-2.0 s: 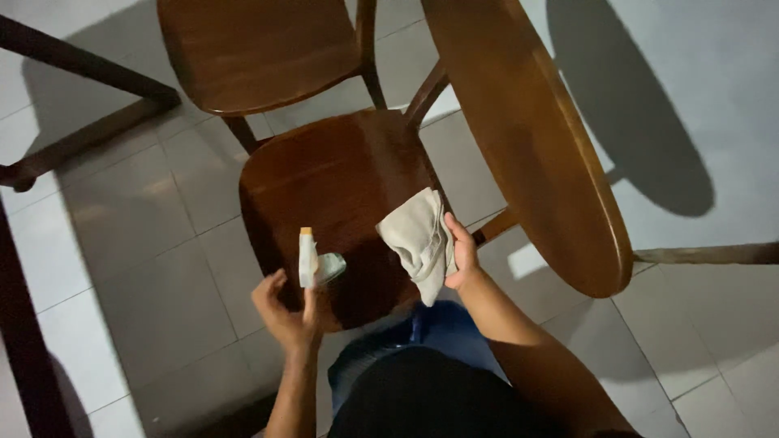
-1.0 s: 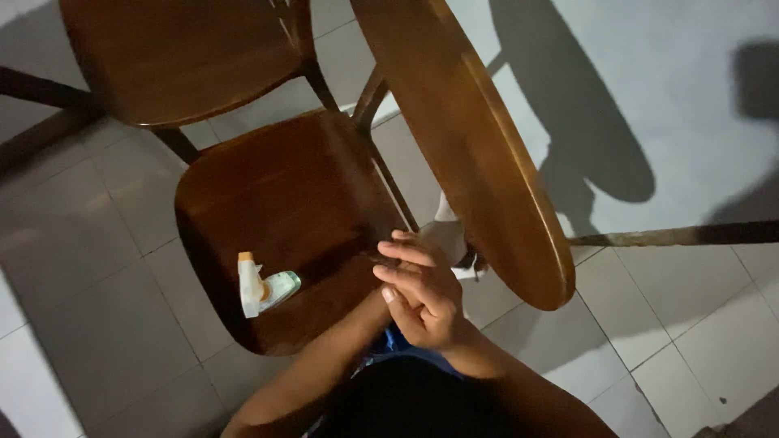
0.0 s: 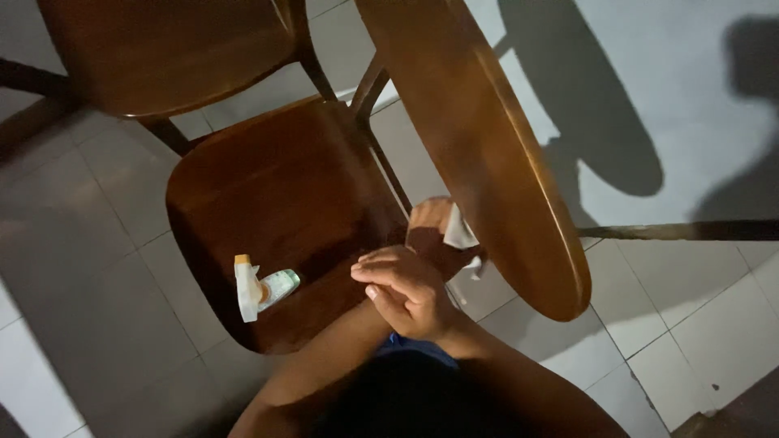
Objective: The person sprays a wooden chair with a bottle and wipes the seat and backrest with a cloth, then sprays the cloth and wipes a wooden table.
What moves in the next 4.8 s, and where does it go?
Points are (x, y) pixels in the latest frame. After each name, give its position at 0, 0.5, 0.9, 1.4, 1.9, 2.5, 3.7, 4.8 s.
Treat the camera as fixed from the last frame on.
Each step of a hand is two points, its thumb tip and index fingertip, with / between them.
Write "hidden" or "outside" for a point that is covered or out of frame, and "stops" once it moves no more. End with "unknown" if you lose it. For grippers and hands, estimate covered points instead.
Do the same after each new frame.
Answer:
clear spray bottle with white head and orange nozzle: (267, 288) (267, 288) (267, 288) (267, 288) (267, 288) (267, 288) (267, 288) (376, 388)
off-white cleaning cloth: (460, 231) (427, 238) (368, 228) (338, 178) (399, 106) (402, 119) (382, 140) outside
left hand: (370, 266)/(371, 251) (428, 255)/(434, 245) (381, 239)/(381, 226) (347, 189)/(330, 179) (412, 129)/(383, 94) (402, 136)/(389, 110) (401, 158)/(398, 152) outside
right hand: (370, 285)/(359, 276) (377, 254)/(371, 235) (375, 244)/(371, 225) (379, 251)/(380, 231) (375, 247)/(392, 215) (352, 252)/(363, 214) (351, 241)/(360, 198) (355, 398)/(338, 365)

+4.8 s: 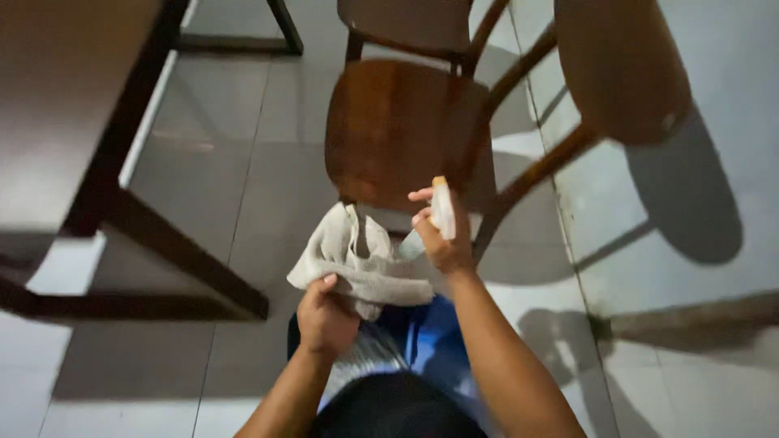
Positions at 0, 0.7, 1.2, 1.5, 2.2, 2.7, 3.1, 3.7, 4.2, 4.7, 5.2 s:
clear spray bottle with white head and orange nozzle: (430, 226) outside outside outside outside outside outside outside (761, 79) (663, 109) (668, 88)
off-white cleaning cloth: (353, 262) (472, 392) (628, 415) (656, 350) (692, 218) (715, 168) (603, 191) (568, 180) (566, 191) (538, 108) (530, 25)
left hand: (332, 276)/(348, 256) (451, 433)/(478, 379) outside/(610, 376) (584, 412)/(640, 316) (626, 270)/(679, 198) (676, 206)/(691, 146) (580, 218)/(595, 206) (570, 204)/(575, 197) (591, 233)/(600, 184) (563, 141)/(569, 99) (558, 46)/(559, 6)
right hand: (417, 221)/(422, 194) outside outside outside outside outside outside outside/(744, 98) (740, 68)/(725, 59) (631, 109)/(625, 93) (642, 87)/(634, 71)

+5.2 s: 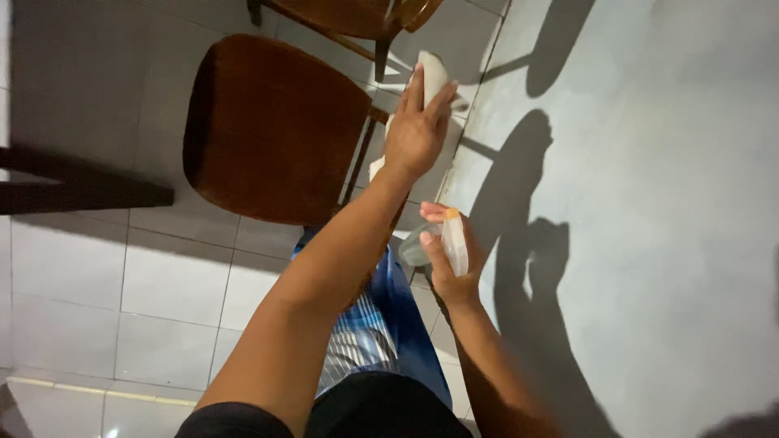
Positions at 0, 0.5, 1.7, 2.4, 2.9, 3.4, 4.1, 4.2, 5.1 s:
clear spray bottle with white head and orange nozzle: (437, 245) (452, 231) (427, 265) (437, 253) (438, 252) (437, 259) stops
off-white cleaning cloth: (428, 88) (446, 92) (373, 228) (365, 223) (379, 200) (386, 185) (367, 204) (369, 221) (392, 134)
left hand: (443, 118)/(454, 86) (463, 112)/(459, 70) (379, 253)/(375, 218) (366, 242)/(365, 210) (385, 219)/(384, 186) (392, 207)/(396, 173) (372, 222)/(374, 192) (370, 237)/(372, 205) (397, 158)/(393, 119)
right hand: (427, 234)/(433, 216) (446, 221)/(451, 204) (423, 252)/(425, 239) (433, 239)/(437, 223) (433, 239)/(436, 226) (433, 247)/(435, 236) stops

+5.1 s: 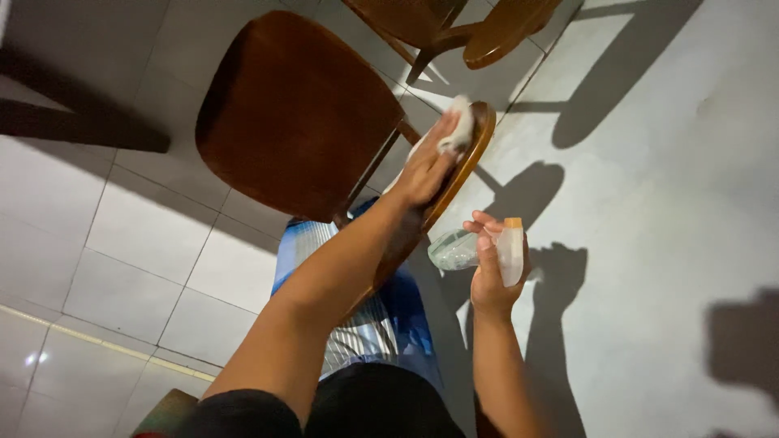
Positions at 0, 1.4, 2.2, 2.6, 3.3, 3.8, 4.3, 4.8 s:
clear spray bottle with white head and orange nozzle: (483, 251) (469, 258) (467, 260) (471, 259) (468, 260) (458, 261) (457, 259) (451, 260)
off-white cleaning cloth: (452, 130) (396, 218) (415, 225) (411, 233) (380, 240) (402, 224) (398, 247) (363, 268)
left hand: (452, 154)/(454, 118) (401, 237)/(408, 206) (415, 245)/(424, 211) (410, 253)/(419, 217) (379, 252)/(382, 228) (406, 240)/(412, 212) (407, 264)/(411, 230) (373, 285)/(372, 255)
right hand: (484, 239)/(489, 227) (467, 247)/(473, 236) (462, 250)/(468, 238) (471, 246)/(479, 230) (466, 251)/(470, 239) (455, 251)/(460, 238) (451, 249)/(456, 236) (448, 251)/(453, 236)

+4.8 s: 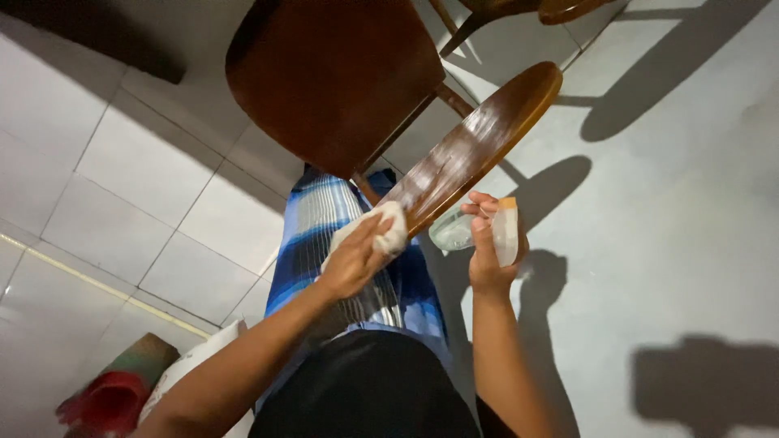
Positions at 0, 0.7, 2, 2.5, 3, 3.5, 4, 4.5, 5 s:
clear spray bottle with white head and orange nozzle: (481, 231) (492, 234) (392, 196) (392, 195) (376, 185) (389, 195) (391, 193) (385, 201) (384, 244)
off-white cleaning cloth: (380, 230) (401, 211) (292, 69) (355, 148) (276, 20) (378, 129) (357, 18) (299, 137) (394, 206)
left hand: (388, 248)/(390, 217) (401, 229)/(403, 201) (297, 89)/(294, 56) (376, 171)/(397, 144) (283, 41)/(268, 15) (401, 152)/(419, 126) (384, 38)/(398, 10) (306, 158)/(317, 132) (377, 215)/(391, 197)
right hand: (478, 221)/(487, 206) (490, 223)/(500, 208) (386, 193)/(393, 187) (385, 190)/(393, 183) (366, 182)/(376, 172) (382, 189)/(388, 184) (384, 189)/(391, 183) (376, 197)/(386, 186) (378, 242)/(388, 230)

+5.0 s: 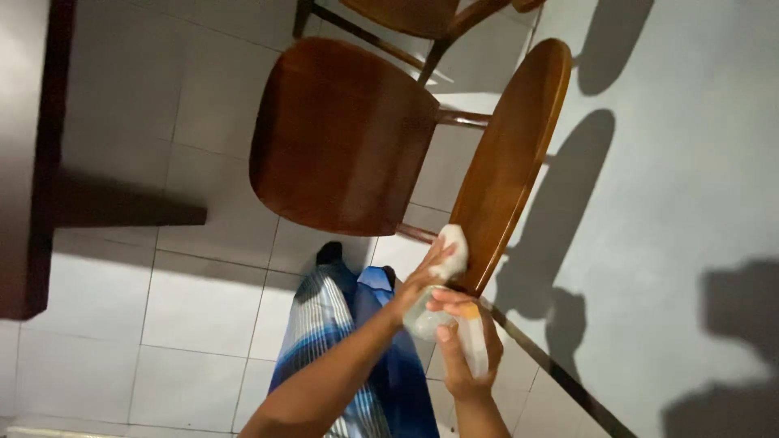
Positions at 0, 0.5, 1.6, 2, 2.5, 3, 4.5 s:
clear spray bottle with white head and orange nozzle: (449, 326) (502, 363) outside outside outside outside outside
off-white cleaning cloth: (449, 252) (474, 227) outside outside outside outside outside
left hand: (434, 269)/(443, 243) (483, 251)/(487, 217) outside outside outside outside outside
right hand: (442, 326)/(448, 308) (503, 366)/(511, 343) outside outside outside outside outside

